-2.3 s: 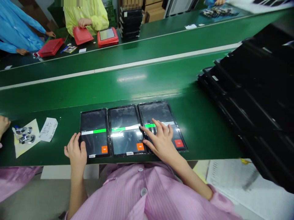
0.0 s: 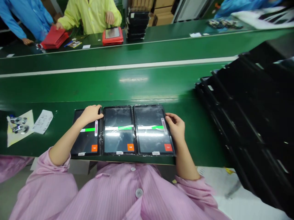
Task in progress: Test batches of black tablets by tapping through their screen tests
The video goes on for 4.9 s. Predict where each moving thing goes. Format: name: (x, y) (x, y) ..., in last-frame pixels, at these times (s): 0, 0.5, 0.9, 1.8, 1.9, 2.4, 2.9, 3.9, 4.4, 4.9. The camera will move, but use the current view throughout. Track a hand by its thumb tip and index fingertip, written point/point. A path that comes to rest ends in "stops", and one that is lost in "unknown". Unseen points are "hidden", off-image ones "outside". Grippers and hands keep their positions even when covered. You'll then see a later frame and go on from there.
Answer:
left hand: (101, 114)/(101, 107) (125, 116)/(130, 104) (125, 119)/(131, 117) (85, 125)/(84, 115) (70, 134)/(71, 129) (70, 145)/(70, 143) (70, 145)/(69, 142) (106, 157)/(103, 142) (106, 156)/(104, 145) (76, 158)/(66, 147)
right hand: (165, 117)/(165, 114) (165, 116)/(164, 114) (165, 116)/(164, 114) (165, 116)/(165, 115) (165, 116)/(166, 115) (160, 133)/(162, 125) (135, 153)/(135, 142) (136, 159)/(140, 148) (141, 160)/(146, 151) (143, 159)/(149, 149)

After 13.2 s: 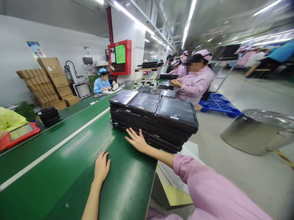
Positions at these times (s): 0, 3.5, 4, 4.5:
tray of three black tablets: (146, 102) (149, 88) stops
stack of black tablet trays: (147, 123) (111, 134) stops
right hand: (132, 140)/(125, 137) outside (127, 177)/(120, 176) (125, 215)/(111, 203)

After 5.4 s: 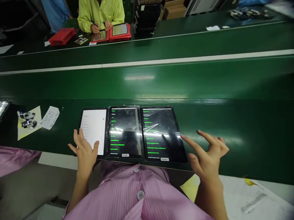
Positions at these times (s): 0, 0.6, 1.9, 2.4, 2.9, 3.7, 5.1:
left hand: (98, 139)/(80, 129) (115, 149)/(110, 136) (72, 129)/(80, 130) (72, 130)/(76, 128) (99, 145)/(101, 136) (84, 143)/(82, 135) (111, 140)/(108, 127)
right hand: (189, 155)/(184, 135) (157, 150)/(152, 138) (193, 129)/(175, 134) (192, 130)/(178, 132) (182, 139)/(175, 130) (189, 146)/(177, 135) (174, 140)/(178, 125)

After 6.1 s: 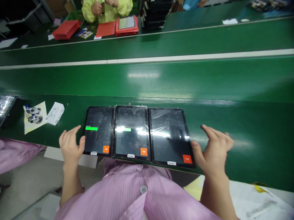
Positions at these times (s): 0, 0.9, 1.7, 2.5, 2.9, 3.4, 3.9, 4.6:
left hand: (83, 136)/(80, 126) (107, 135)/(104, 128) (102, 118)/(103, 111) (111, 106)/(112, 103) (116, 98)/(110, 108) (150, 109)/(143, 110) unknown
right hand: (192, 140)/(205, 125) (146, 124)/(143, 109) (157, 123)/(154, 114) (191, 109)/(185, 101) (204, 99)/(192, 94) (200, 99)/(186, 98) (188, 102)/(176, 109) (175, 113)/(177, 99)

